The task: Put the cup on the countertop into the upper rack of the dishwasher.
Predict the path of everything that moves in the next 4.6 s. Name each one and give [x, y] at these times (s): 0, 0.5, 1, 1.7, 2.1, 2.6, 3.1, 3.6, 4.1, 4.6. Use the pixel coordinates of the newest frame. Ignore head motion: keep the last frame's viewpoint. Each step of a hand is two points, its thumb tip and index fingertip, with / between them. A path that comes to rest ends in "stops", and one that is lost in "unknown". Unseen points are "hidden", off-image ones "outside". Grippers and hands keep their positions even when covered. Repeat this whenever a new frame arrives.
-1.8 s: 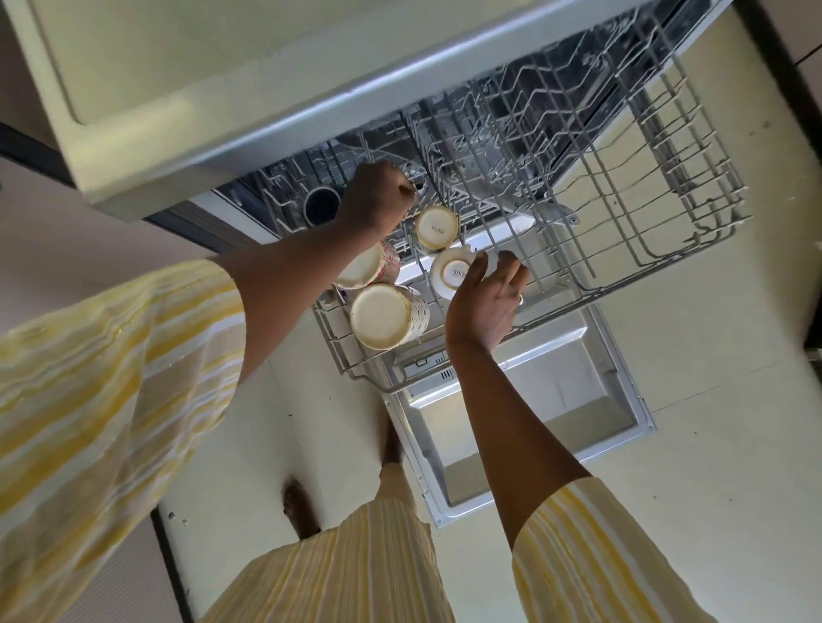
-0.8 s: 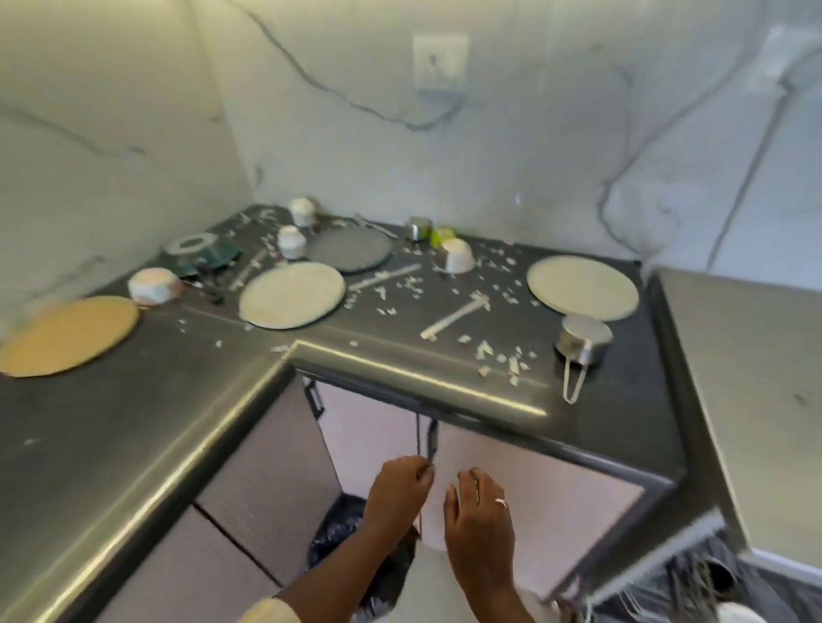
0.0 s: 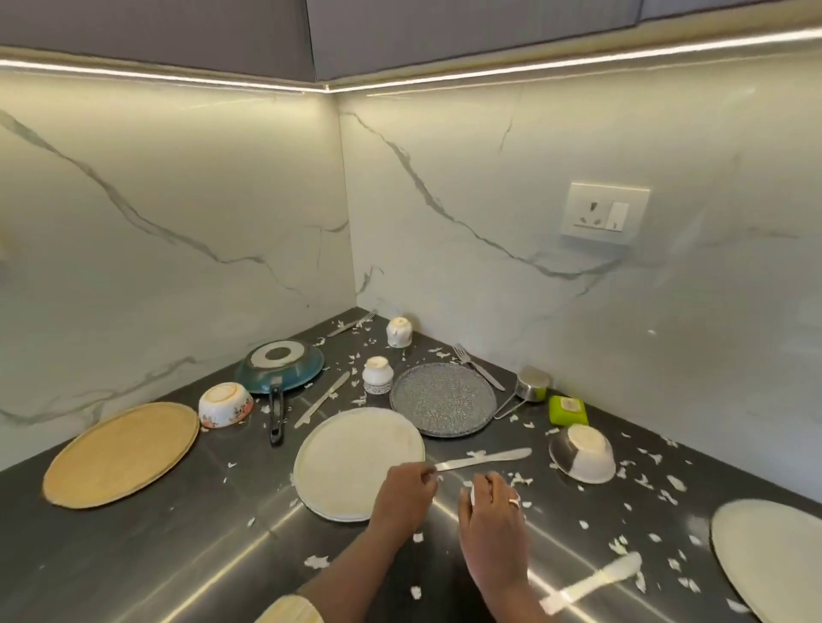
small white teacup: [378, 375] [378, 375] [375, 370] [374, 370] [373, 365] [398, 380] [400, 451] [352, 604] outside hidden
small white teacup with handle: [399, 333] [399, 333] [399, 333] [402, 332] [384, 315] [352, 355] [338, 440] [290, 590] outside outside
left hand: [433, 476]/[438, 472] [381, 385]/[384, 387] [360, 343]/[360, 347] [410, 341]/[398, 322] [390, 329]/[383, 311] [367, 370]/[353, 345] [361, 462]/[340, 422] outside/[300, 550] outside outside
right hand: [468, 506]/[475, 497] [416, 400]/[423, 393] [359, 380]/[387, 356] [358, 382]/[376, 359] [360, 381]/[377, 354] [382, 399]/[406, 367] [385, 479]/[410, 432] outside/[363, 567] outside unknown

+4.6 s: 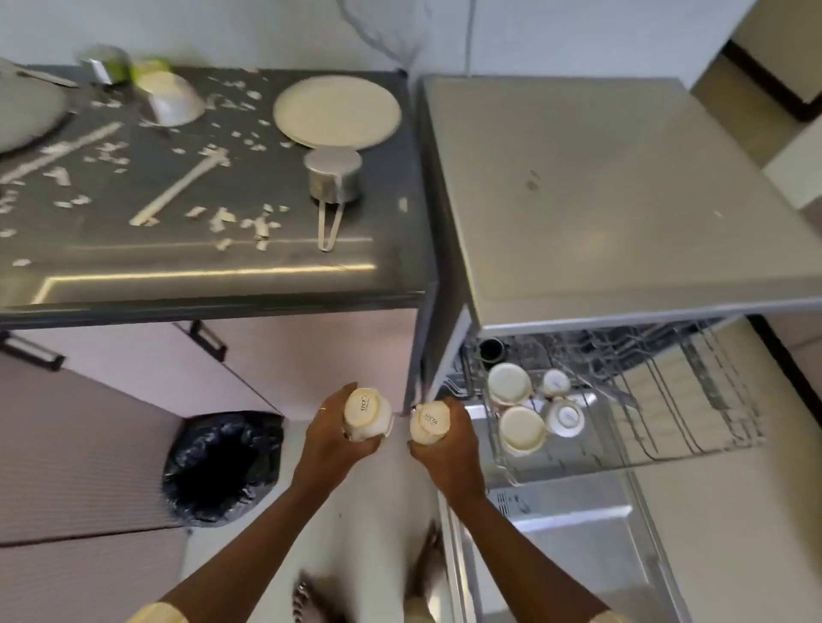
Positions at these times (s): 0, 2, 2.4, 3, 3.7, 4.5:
small white teacup: [430, 421] [532, 341] stops
small white teacup with handle: [367, 414] hidden [526, 320] stops
right hand: [408, 446]/[436, 404] [523, 351]/[546, 329] [532, 346]/[542, 333] [530, 355]/[540, 333] [579, 360]/[582, 353] [562, 408]/[578, 418]

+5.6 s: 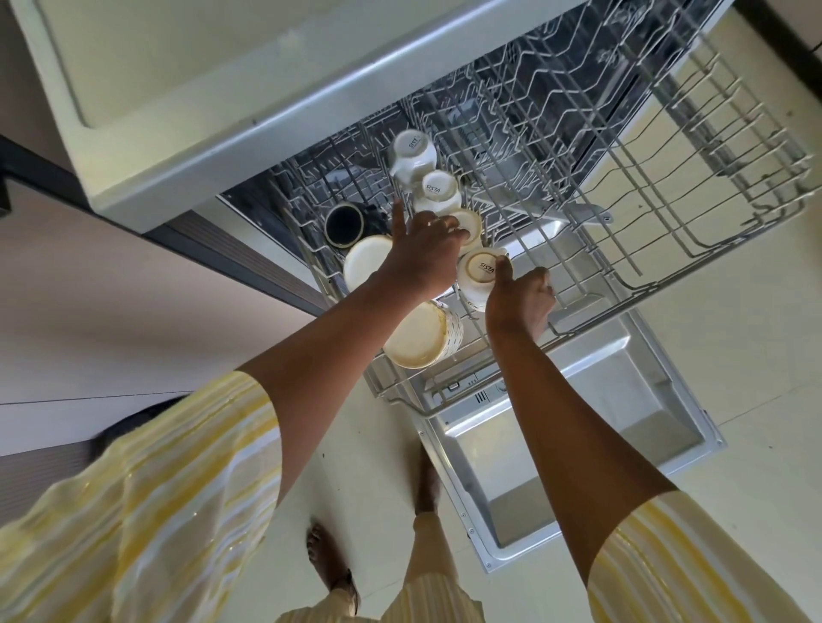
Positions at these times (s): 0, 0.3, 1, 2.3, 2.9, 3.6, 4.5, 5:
left hand: [440, 247]/[468, 221] [430, 259]/[430, 203] [66, 447]/outside outside outside outside outside unknown
right hand: [509, 255]/[528, 275] [472, 274]/[500, 269] [161, 464]/[130, 404] outside outside outside outside outside

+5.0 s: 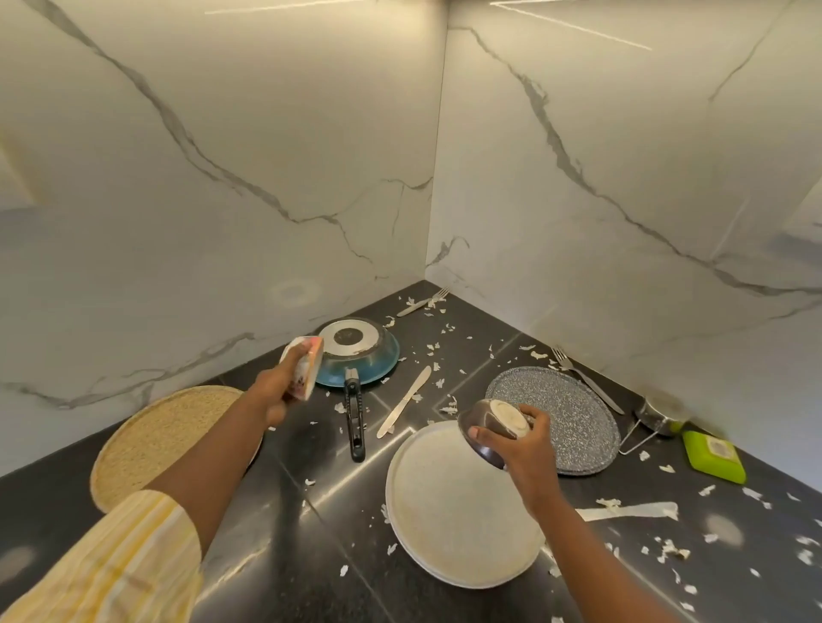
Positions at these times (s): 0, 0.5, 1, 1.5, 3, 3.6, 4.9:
white bowl with floral pattern: [302, 367] [373, 452] outside outside hidden hidden hidden
brown and white bowl: [495, 430] [538, 490] outside outside hidden hidden hidden
left hand: [311, 343]/[308, 372] [386, 420]/[386, 438] outside/[410, 595] outside unknown
right hand: [470, 434]/[514, 406] [507, 489]/[546, 455] outside outside unknown

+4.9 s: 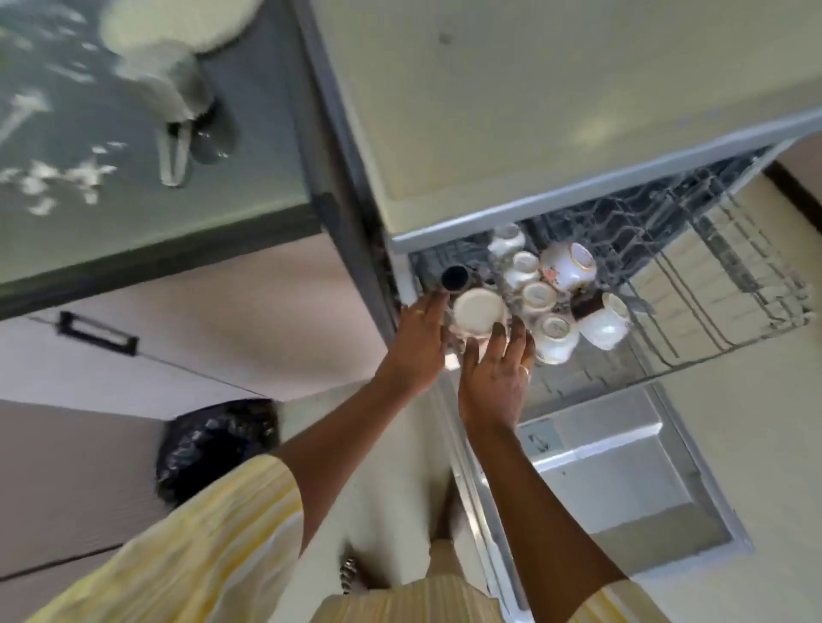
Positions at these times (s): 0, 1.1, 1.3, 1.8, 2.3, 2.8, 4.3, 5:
small green square bowl: outside outside outside outside outside outside [234, 340] [570, 321]
left hand: [446, 323]/[444, 288] outside outside outside outside outside [156, 392]/[151, 354] [472, 324]/[449, 290]
right hand: [472, 344]/[497, 329] outside outside outside outside outside [205, 371]/[248, 304] [546, 343]/[593, 307]

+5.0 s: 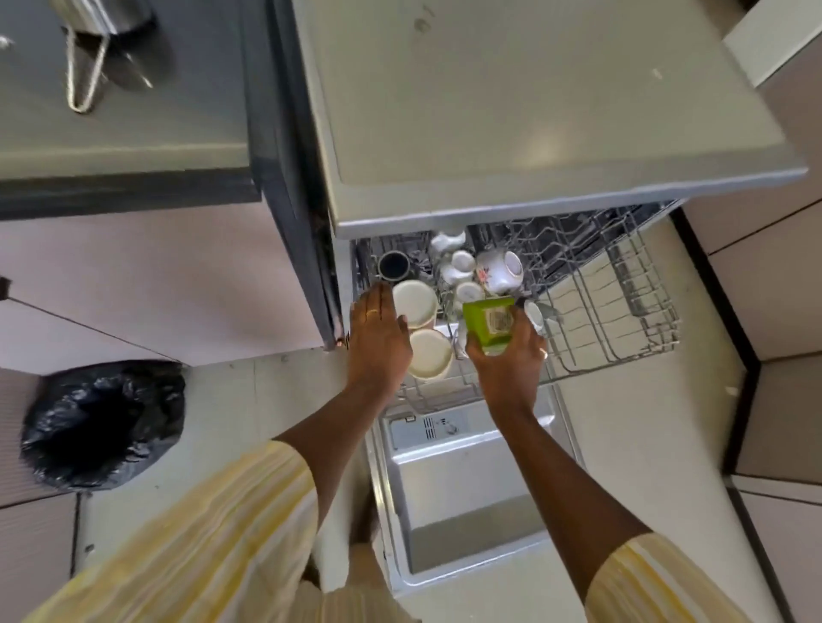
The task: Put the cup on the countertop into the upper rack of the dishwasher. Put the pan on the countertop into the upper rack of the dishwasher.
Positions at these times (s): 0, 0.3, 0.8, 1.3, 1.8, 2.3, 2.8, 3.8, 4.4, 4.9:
small green square bowl: [491, 321] [511, 324] [524, 285] [504, 224] [476, 227] [475, 233] [482, 233] [482, 233] [482, 233] hidden
left hand: [400, 312]/[382, 276] [414, 315]/[384, 279] [399, 319]/[377, 282] [396, 318]/[371, 284] [399, 319]/[371, 285] [398, 318]/[371, 284] [401, 319]/[375, 284] [256, 490]/[211, 451] outside unknown
right hand: [467, 339]/[512, 311] [490, 338]/[532, 315] [504, 298]/[547, 276] [501, 231]/[515, 204] [472, 224]/[494, 207] [476, 229]/[493, 216] [471, 278]/[469, 270] [273, 481]/[286, 420] outside outside

